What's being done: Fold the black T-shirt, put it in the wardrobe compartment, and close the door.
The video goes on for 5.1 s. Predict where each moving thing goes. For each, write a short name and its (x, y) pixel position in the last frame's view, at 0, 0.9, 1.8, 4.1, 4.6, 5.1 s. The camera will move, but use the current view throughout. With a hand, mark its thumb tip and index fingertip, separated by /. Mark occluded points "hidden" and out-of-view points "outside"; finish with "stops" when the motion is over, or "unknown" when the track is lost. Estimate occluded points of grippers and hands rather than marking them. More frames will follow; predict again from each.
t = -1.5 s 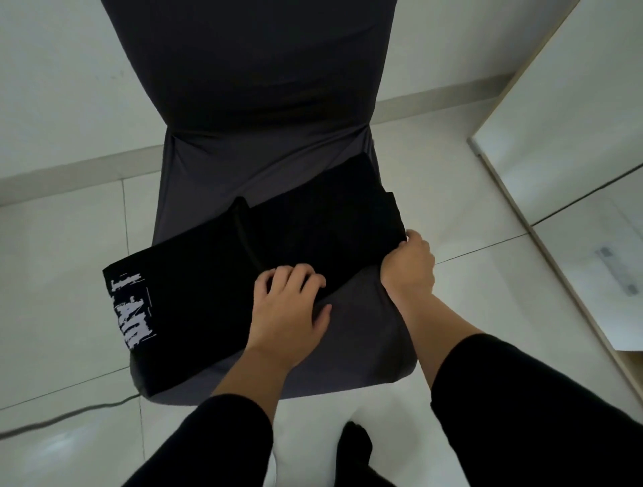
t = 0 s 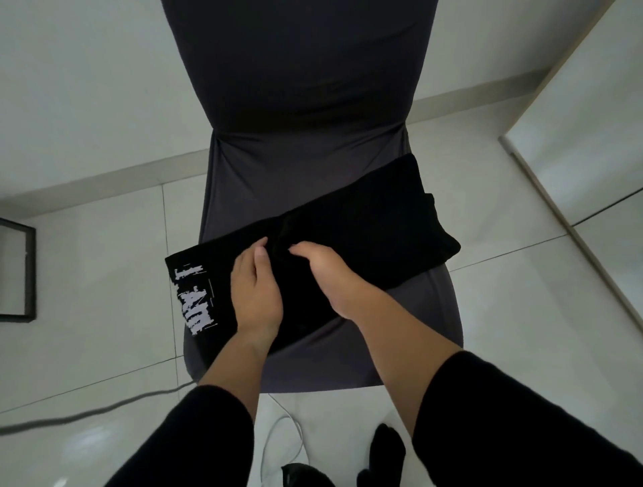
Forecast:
black T-shirt with white lettering: (306, 256) (296, 263) (326, 230) hidden hidden hidden
left hand: (258, 248)/(266, 234) (157, 290)/(190, 270) (399, 161)/(379, 127) unknown
right hand: (290, 247)/(276, 257) (240, 278)/(244, 281) (444, 136)/(373, 152) unknown

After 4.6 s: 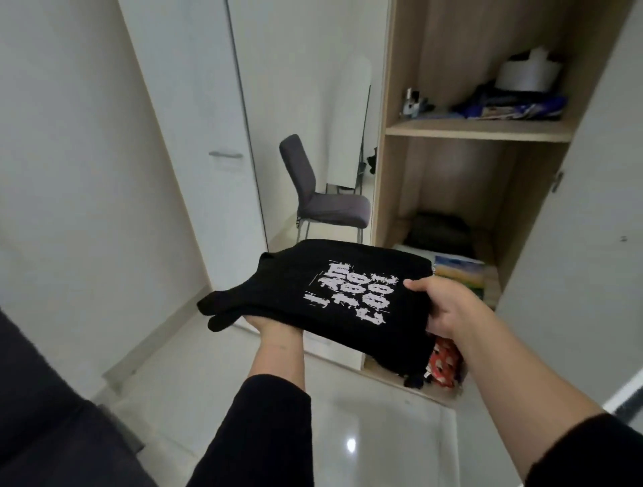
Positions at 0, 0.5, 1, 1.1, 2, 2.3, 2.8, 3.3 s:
black T-shirt with white lettering: (332, 296) (399, 255) (438, 253) (441, 255) (438, 258) (436, 244) (441, 256) (441, 256)
white wardrobe door: (583, 261) (583, 261) (583, 261) (583, 261) (583, 261) (583, 261) (583, 261) outside
right hand: (399, 290)/(395, 291) (464, 253)/(465, 242) (483, 250)/(487, 246) (486, 255)/(489, 250) (469, 284)/(475, 274) (493, 266)/(497, 258) outside outside

